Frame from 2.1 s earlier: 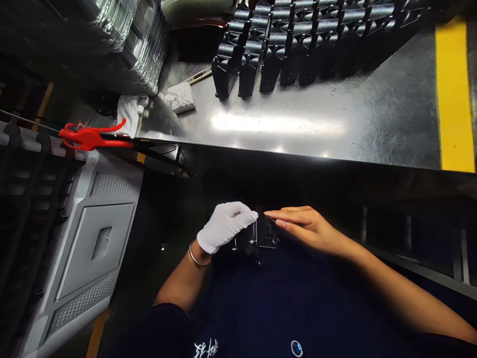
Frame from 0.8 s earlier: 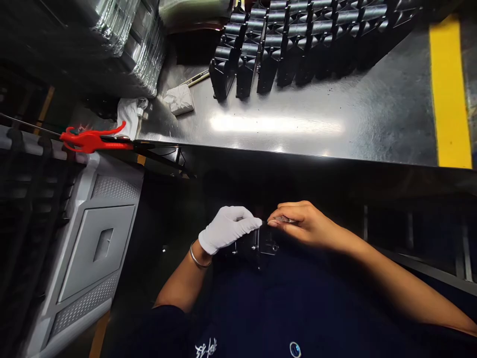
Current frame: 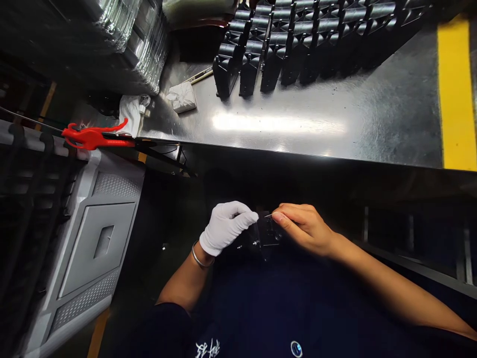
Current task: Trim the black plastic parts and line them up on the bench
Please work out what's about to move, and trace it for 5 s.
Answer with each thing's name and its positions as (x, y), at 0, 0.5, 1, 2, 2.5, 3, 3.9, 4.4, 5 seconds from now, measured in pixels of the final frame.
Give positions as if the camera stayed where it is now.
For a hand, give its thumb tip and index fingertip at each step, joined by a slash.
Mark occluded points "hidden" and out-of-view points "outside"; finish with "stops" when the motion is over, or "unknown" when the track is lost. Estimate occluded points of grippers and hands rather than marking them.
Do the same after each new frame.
black ribbed plastic part: (259, 233) (260, 232) (261, 231) (261, 228) (263, 231) (259, 222) (253, 213) stops
slim metal utility knife: (286, 217) (286, 217) (287, 215) (289, 216) (294, 220) (295, 213) (296, 212) (300, 202) (298, 208)
left hand: (260, 213)/(251, 221) (260, 212)/(250, 220) (261, 212)/(252, 220) (259, 207)/(251, 216) (262, 211)/(253, 217) (255, 197)/(249, 209) (248, 185)/(244, 207) (248, 185)/(248, 205) (247, 185)/(243, 206)
right hand: (275, 216)/(280, 231) (277, 217)/(280, 232) (280, 217)/(282, 232) (280, 219)/(290, 237) (278, 252)/(295, 241) (270, 229)/(285, 223) (283, 210)/(285, 224) (276, 199)/(277, 205) (278, 208)/(279, 218)

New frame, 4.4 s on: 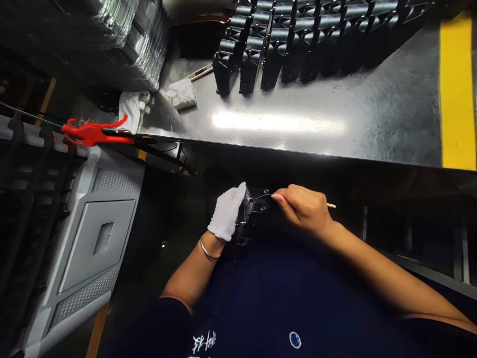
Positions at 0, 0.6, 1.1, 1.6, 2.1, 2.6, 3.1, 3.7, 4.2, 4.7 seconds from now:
black ribbed plastic part: (251, 210) (253, 209) (259, 212) (260, 211) (259, 197) (259, 197) (307, 162) (361, 106) (343, 99) (349, 62)
slim metal utility knife: (298, 200) (296, 205) (294, 209) (298, 204) (309, 185) (308, 187) (369, 173) outside outside outside
left hand: (247, 182)/(246, 203) (246, 182)/(242, 203) (251, 187)/(246, 199) (248, 186)/(245, 200) (268, 209)/(272, 193) (268, 210)/(271, 198) (282, 189)/(277, 177) (274, 195)/(267, 188) (280, 195)/(272, 190) (269, 193)/(263, 190)
right hand: (275, 196)/(275, 202) (276, 205)/(277, 215) (285, 237)/(288, 229) (270, 234)/(295, 232) (286, 182)/(278, 184) (291, 180)/(282, 191) (345, 174)/(329, 171) (379, 87)/(380, 91) (371, 93)/(361, 85) outside

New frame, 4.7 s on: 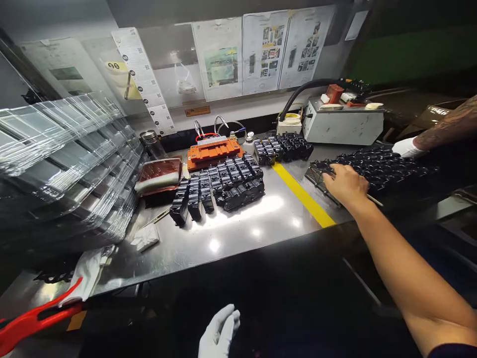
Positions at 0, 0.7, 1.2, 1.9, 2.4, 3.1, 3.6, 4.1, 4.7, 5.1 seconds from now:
black ribbed plastic part: (325, 181) (238, 258) (223, 298) (223, 296) (222, 293) (221, 294) (220, 291) stops
slim metal utility knife: (365, 195) (274, 273) (248, 248) (251, 240) (255, 256) (252, 247) (250, 245) (247, 244) (253, 258) (254, 258)
left hand: (233, 312)/(232, 308) (235, 268)/(232, 257) (217, 302)/(217, 282) (216, 301)/(216, 282) (214, 302)/(211, 280) (212, 302)/(212, 279) stops
right hand: (316, 176)/(322, 172) (257, 276)/(259, 268) (227, 248)/(232, 251) (224, 247)/(232, 249) (231, 266)/(238, 268) (230, 267)/(239, 267) (227, 264)/(236, 264) (225, 264)/(237, 263) (230, 266)/(238, 269) (231, 264)/(237, 266)

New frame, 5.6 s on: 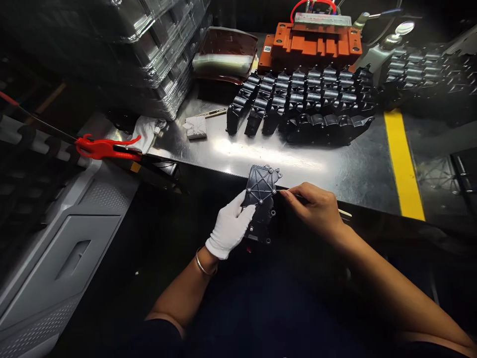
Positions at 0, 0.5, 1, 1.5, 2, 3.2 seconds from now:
black ribbed plastic part: (260, 204) (261, 204) (261, 206) (260, 226) (234, 213) (223, 225)
slim metal utility knife: (315, 202) (314, 206) (313, 208) (307, 220) (276, 242) (272, 219)
left hand: (256, 206)/(254, 190) (257, 205)/(257, 190) (257, 208)/(256, 192) (222, 216)/(220, 204) (238, 214)/(237, 208) (231, 224)/(225, 214)
right hand: (284, 194)/(284, 198) (285, 193)/(287, 200) (287, 196)/(288, 202) (283, 223)/(283, 226) (275, 228)/(267, 231) (263, 217)/(260, 207)

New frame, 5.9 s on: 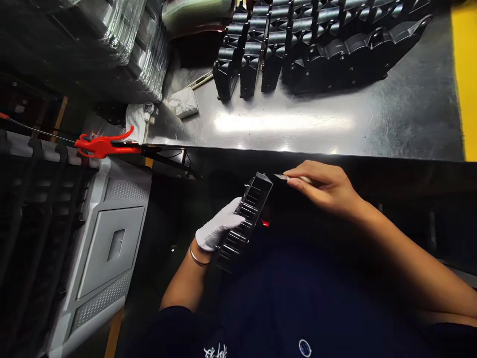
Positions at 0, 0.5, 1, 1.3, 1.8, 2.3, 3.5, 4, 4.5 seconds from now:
black ribbed plastic part: (244, 221) (244, 231) (250, 227) (253, 224) (256, 200) (264, 206) (264, 213) (267, 224) (265, 219)
slim metal utility knife: (302, 180) (328, 184) (303, 182) (296, 189) (307, 185) (322, 193) (325, 201) (310, 214) (332, 199)
left hand: (247, 220)/(256, 209) (248, 228)/(262, 218) (250, 219)/(265, 220) (260, 221)/(263, 208) (261, 211)/(245, 189) (265, 222)/(249, 194) (255, 221)/(252, 201) (256, 228)/(264, 214) (256, 224)/(251, 204)
right hand: (288, 180)/(280, 178) (301, 206)/(290, 202) (289, 180)/(278, 182) (281, 187)/(271, 188) (289, 191)/(283, 187) (288, 211)/(307, 208) (299, 201)/(307, 213) (296, 220)/(327, 226) (293, 227)/(323, 215)

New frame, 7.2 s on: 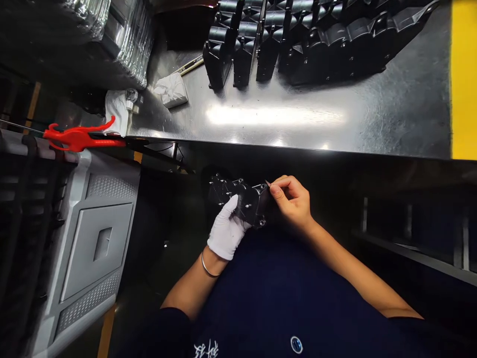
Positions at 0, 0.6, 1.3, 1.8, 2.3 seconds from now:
black ribbed plastic part: (240, 200) (247, 216) (239, 206) (242, 206) (255, 225)
slim metal utility knife: (279, 193) (276, 194) (290, 216) (290, 213) (310, 196)
left hand: (237, 199)/(240, 194) (245, 215)/(246, 204) (242, 212)/(245, 200) (241, 205)/(244, 200) (248, 207)/(256, 224)
right hand: (271, 186)/(273, 191) (270, 192)/(272, 201) (274, 244)/(291, 230) (275, 229)/(294, 226) (285, 216)/(276, 184)

